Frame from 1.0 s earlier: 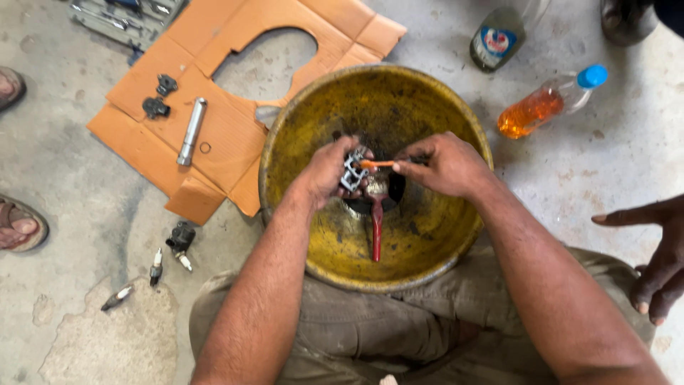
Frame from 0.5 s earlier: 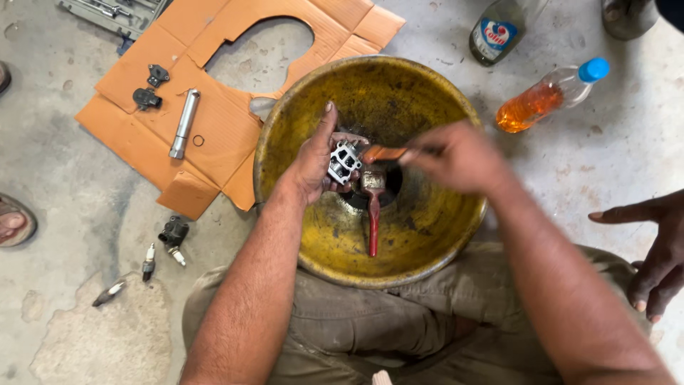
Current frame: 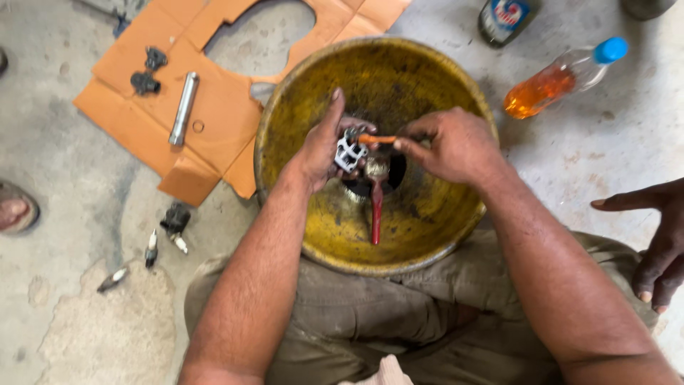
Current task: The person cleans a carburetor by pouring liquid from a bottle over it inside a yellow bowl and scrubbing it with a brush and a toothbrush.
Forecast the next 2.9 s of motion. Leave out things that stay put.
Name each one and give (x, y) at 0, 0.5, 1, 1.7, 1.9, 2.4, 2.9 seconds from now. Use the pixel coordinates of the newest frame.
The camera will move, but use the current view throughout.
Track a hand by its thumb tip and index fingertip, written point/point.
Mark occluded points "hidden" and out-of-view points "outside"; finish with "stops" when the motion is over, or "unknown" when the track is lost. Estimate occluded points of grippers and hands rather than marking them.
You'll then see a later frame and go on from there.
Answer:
silver metal carburetor: (349, 153) (353, 124) (354, 124) (319, 111) (336, 121) (317, 113) (343, 127)
orange toothbrush: (393, 140) (386, 143) (385, 145) (389, 131) (376, 134) (421, 142) (403, 162)
left hand: (334, 95)/(372, 132) (374, 118)/(352, 118) (373, 116)/(350, 112) (277, 75)/(328, 80) (300, 79)/(343, 87) (283, 77)/(325, 87) (337, 93)/(336, 96)
right hand: (395, 151)/(402, 143) (388, 151)/(392, 145) (381, 154)/(387, 152) (390, 139)/(396, 144) (385, 139)/(392, 145) (414, 148)/(419, 145) (607, 56)/(678, 19)

